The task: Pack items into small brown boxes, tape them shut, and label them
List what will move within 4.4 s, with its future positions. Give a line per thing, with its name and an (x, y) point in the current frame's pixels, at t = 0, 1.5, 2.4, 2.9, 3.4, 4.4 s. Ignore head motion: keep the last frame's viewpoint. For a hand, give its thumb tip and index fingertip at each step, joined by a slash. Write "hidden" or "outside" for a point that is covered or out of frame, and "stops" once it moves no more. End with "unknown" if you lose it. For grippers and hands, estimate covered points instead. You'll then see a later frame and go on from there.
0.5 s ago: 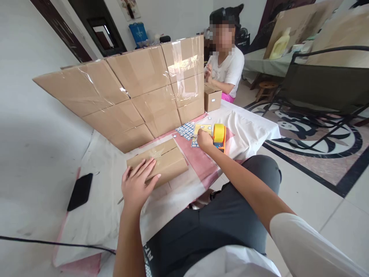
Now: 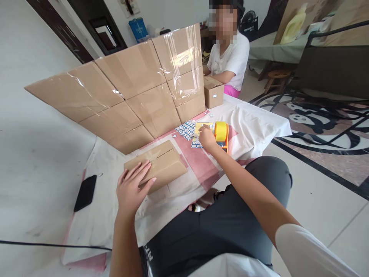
small brown cardboard box: (157, 166) (157, 167) (153, 168) (151, 167) stops
small white label sticker: hidden hidden (187, 147) (178, 157) (178, 159) (176, 160)
left hand: (153, 176)/(151, 165) (153, 176)/(151, 165) (146, 178)/(145, 166) (142, 181)/(141, 167) stops

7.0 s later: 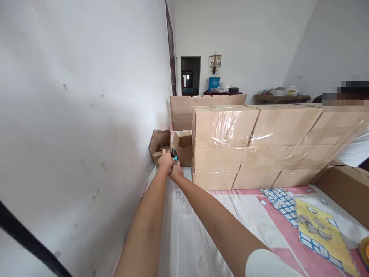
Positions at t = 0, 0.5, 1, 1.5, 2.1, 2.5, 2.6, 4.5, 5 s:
small brown cardboard box: (160, 146) (150, 157) hidden hidden hidden hidden hidden hidden hidden
colorful spouted refill pouch: (174, 156) (176, 181) outside hidden hidden outside outside hidden hidden
orange and blue tape dispenser with yellow roll: (365, 254) (365, 254) (365, 254) (365, 254) (365, 254) (365, 254) (365, 254) (365, 254) outside
left hand: (174, 157)/(170, 153) (163, 168)/(160, 166) outside unknown
right hand: (169, 171)/(169, 161) (177, 185)/(176, 175) outside unknown

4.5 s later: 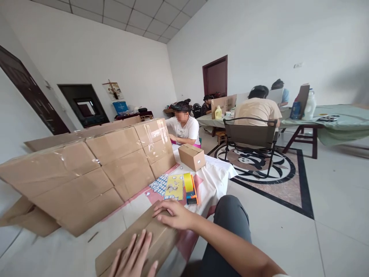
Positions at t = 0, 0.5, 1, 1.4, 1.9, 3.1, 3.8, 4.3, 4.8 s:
small brown cardboard box: (141, 242) (130, 235) (129, 230) (137, 217) (127, 230) stops
orange and blue tape dispenser with yellow roll: (190, 189) (190, 189) (187, 192) (185, 204) (185, 213) (192, 196) (191, 202) (197, 195) (194, 199)
right hand: (158, 221)/(155, 214) (184, 180)/(189, 175) (184, 192)/(188, 191) (183, 195)/(179, 192) (192, 197)/(178, 194) (201, 182)/(190, 189) (197, 185)/(192, 189) (203, 180)/(198, 184) (199, 183)/(194, 185)

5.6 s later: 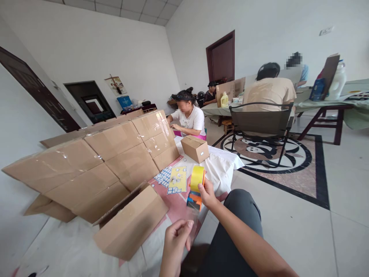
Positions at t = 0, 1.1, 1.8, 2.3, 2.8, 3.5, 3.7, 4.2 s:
orange and blue tape dispenser with yellow roll: (196, 188) (191, 193) (192, 194) (194, 194) (192, 194) (191, 196) (194, 195) (199, 194)
left hand: (192, 219)/(192, 234) (189, 214)/(189, 227) (193, 231)/(182, 209) unknown
right hand: (198, 183)/(195, 183) (196, 175)/(191, 179) (197, 176)/(192, 179) (200, 175)/(193, 178) (196, 176)/(191, 178) (195, 178)/(190, 182) (198, 176)/(193, 181) (204, 176)/(197, 180)

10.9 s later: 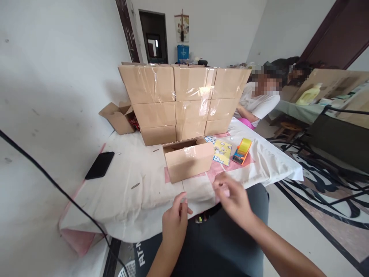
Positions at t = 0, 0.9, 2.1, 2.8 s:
strip of clear tape: (201, 195) (186, 149) stops
left hand: (186, 202)/(187, 198) (190, 163)/(180, 144) (188, 168)/(192, 157) (186, 165)/(186, 155)
right hand: (216, 185)/(216, 189) (191, 145)/(192, 148) (209, 143)/(207, 144) (223, 153)/(221, 153)

